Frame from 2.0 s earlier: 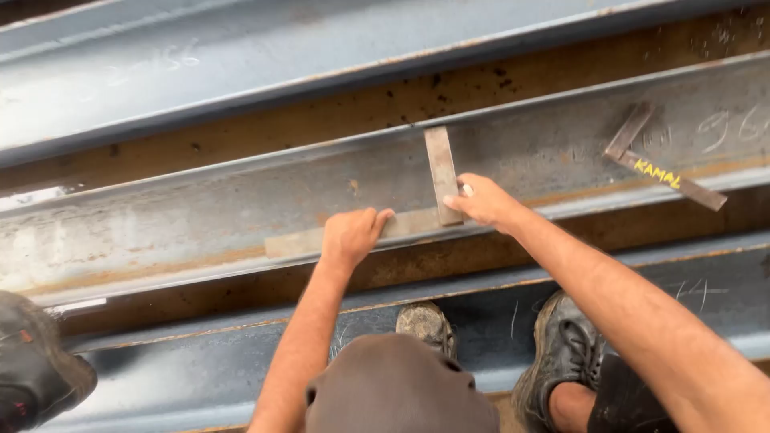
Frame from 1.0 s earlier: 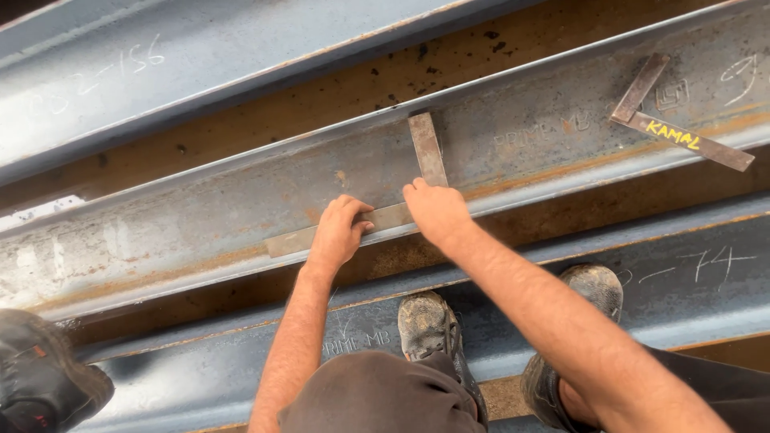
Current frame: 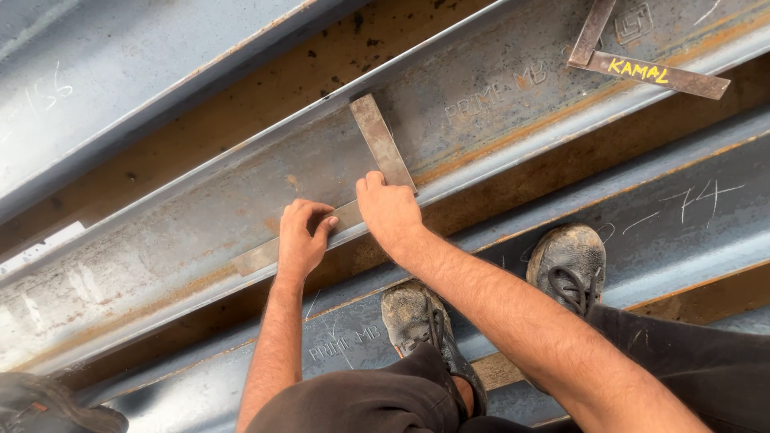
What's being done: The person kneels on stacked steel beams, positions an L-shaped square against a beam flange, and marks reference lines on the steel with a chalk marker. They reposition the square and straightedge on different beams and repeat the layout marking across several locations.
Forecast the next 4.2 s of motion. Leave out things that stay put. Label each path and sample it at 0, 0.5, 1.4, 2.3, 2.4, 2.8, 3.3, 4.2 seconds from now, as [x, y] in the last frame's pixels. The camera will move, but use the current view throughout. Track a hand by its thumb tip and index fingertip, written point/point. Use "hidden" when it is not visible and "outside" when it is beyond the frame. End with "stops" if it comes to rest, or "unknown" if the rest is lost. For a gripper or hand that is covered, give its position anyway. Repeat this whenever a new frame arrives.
white chalk stick: hidden hidden [431, 107] [382, 106] [391, 124] [427, 195] [385, 95] [423, 182]
right hand: [378, 206]/[377, 191] [376, 208]/[375, 190] [415, 103]/[420, 105] [386, 117]/[386, 107] [392, 132]/[401, 139] [433, 195]/[445, 208] [390, 104]/[388, 90] [434, 179]/[441, 185]

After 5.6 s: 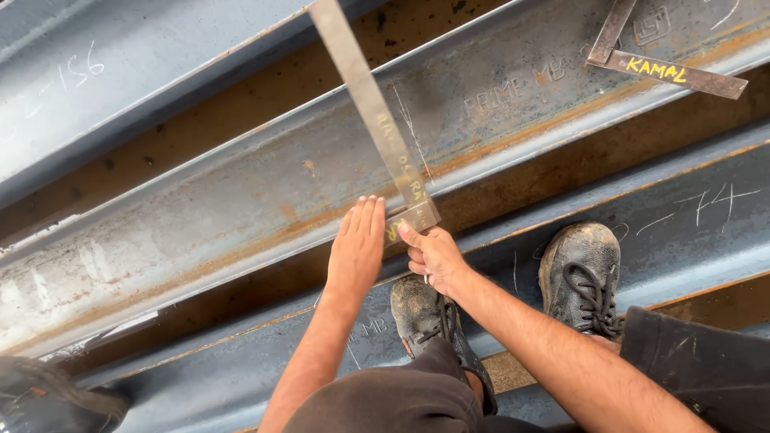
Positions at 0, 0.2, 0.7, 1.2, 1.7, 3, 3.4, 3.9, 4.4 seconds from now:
large steel try square: [386, 135] [397, 140] [389, 133] [399, 132] stops
small try square marked KAMAL: [640, 65] [640, 65] [640, 65] [611, 62] [539, 46] [482, 159] [476, 160] [466, 129] [444, 125]
left hand: [373, 234]/[378, 197] [378, 230]/[382, 194] [376, 229]/[377, 202] [387, 232]/[388, 211] [383, 234]/[386, 204] stops
right hand: [403, 224]/[412, 241] [405, 221]/[411, 238] [666, 43]/[683, 24] [606, 87]/[614, 44] [596, 31]/outside [486, 130]/[474, 111] [482, 129]/[469, 113] [468, 125]/[460, 110] [459, 124]/[453, 109]

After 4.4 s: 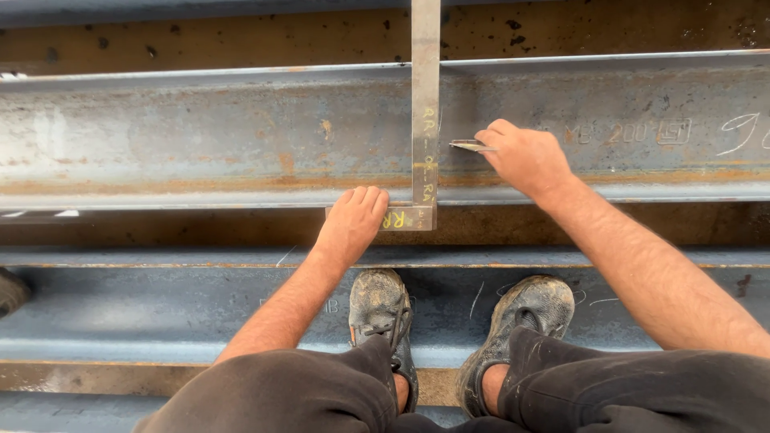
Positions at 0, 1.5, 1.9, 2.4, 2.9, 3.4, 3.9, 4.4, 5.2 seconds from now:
small try square marked KAMAL: [472, 146] [467, 106] [464, 103] stops
right hand: [479, 153]/[479, 138] [477, 121]/[480, 112] [474, 119]/[477, 106] [475, 119]/[480, 108] [474, 119]/[479, 107] [473, 119]/[475, 107] [472, 121]/[476, 111] [471, 120]/[474, 109] [471, 122]/[481, 115]

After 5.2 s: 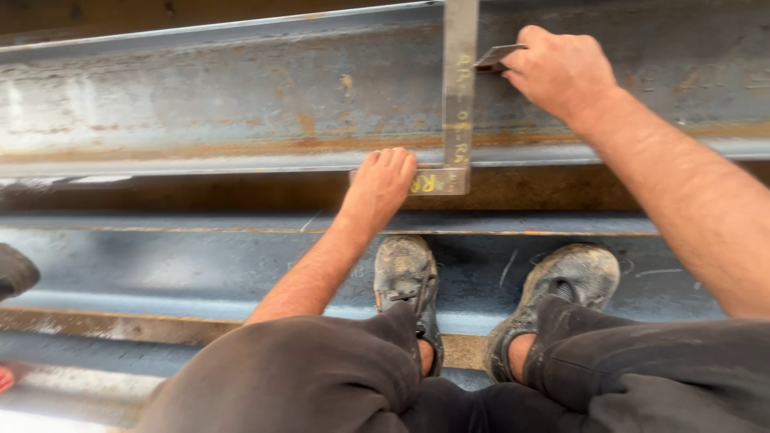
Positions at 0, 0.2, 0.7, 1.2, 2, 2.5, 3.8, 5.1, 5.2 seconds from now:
small try square marked KAMAL: [493, 58] [496, 58] [541, 34] [555, 33] stops
white chalk stick: hidden hidden hidden [532, 157] [498, 163] [488, 169] hidden [564, 54] [601, 60]
right hand: [506, 76]/[517, 68] [505, 75]/[515, 71] [551, 74]/[550, 57] [518, 133]/[512, 112] [501, 161]/[505, 148] [486, 173]/[485, 162] [528, 19]/[519, 41] [603, 29]/[580, 38] [639, 29]/[615, 24]

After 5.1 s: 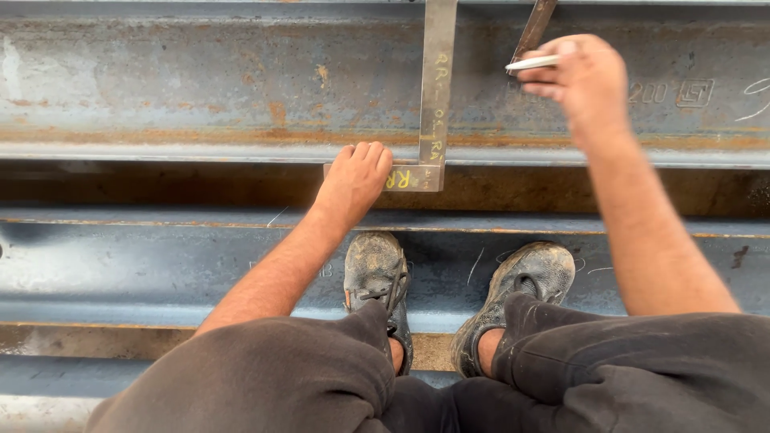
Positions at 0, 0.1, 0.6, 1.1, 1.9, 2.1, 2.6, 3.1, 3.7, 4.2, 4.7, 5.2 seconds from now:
large steel try square: [436, 96] [434, 95] [409, 101] [397, 97] [347, 91] [318, 84] [292, 86] [316, 88] stops
small try square marked KAMAL: [533, 30] [533, 30] [525, 39] [467, 74] [500, 73] [553, 98] [442, 155] [451, 198] [446, 226] [469, 206] [448, 181] [457, 179]
white chalk stick: [533, 63] [564, 72] hidden hidden hidden hidden [472, 200] [486, 230] [497, 246] [505, 238] [499, 226] [470, 211]
left hand: [371, 174]/[380, 161] [369, 174]/[379, 160] [332, 172]/[336, 169] [305, 160]/[312, 153] [248, 158]/[265, 149] [237, 151]/[240, 144] [195, 166]/[205, 139] [263, 169]/[261, 121] [409, 280]/[418, 250] [439, 214]/[433, 198] [418, 187]/[436, 169] [428, 187]/[437, 172]
right hand: [568, 41]/[547, 49] [597, 46]/[576, 39] [513, 99]/[523, 74] [515, 124]/[485, 114] [528, 121]/[503, 111] [537, 141]/[527, 121] [433, 204]/[427, 189] [453, 235]/[443, 223] [461, 257]/[454, 254] [504, 226]/[490, 219] [512, 222]/[509, 221] [477, 219]/[475, 207]

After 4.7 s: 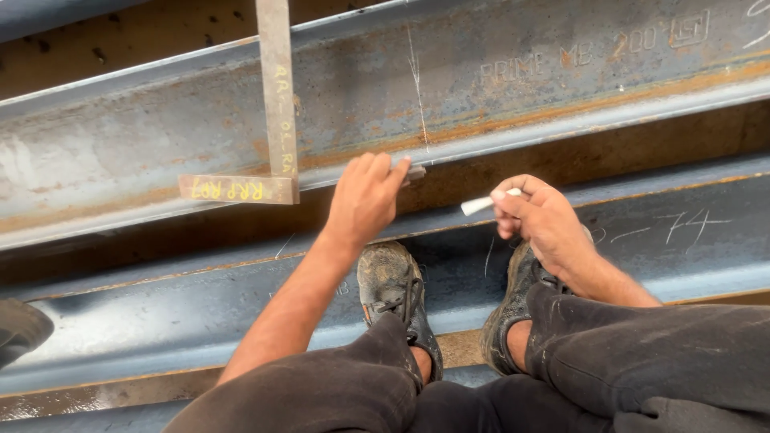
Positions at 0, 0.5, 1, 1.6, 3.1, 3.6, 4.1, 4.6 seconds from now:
small try square marked KAMAL: [411, 173] [414, 170] [414, 172] [414, 170] [414, 168] [408, 159] outside outside
white chalk stick: [487, 202] [453, 193] [450, 192] [446, 180] hidden [478, 194] outside outside
left hand: [392, 182]/[405, 160] [401, 179]/[405, 163] [401, 181]/[404, 166] [399, 181]/[402, 168] [390, 170]/[396, 163] [386, 167]/[389, 162] [305, 9]/outside outside
right hand: [499, 196]/[497, 194] [462, 200]/[459, 187] [458, 201]/[457, 186] [458, 187]/[453, 193] [435, 163]/[426, 166] [488, 205]/[466, 192] outside outside

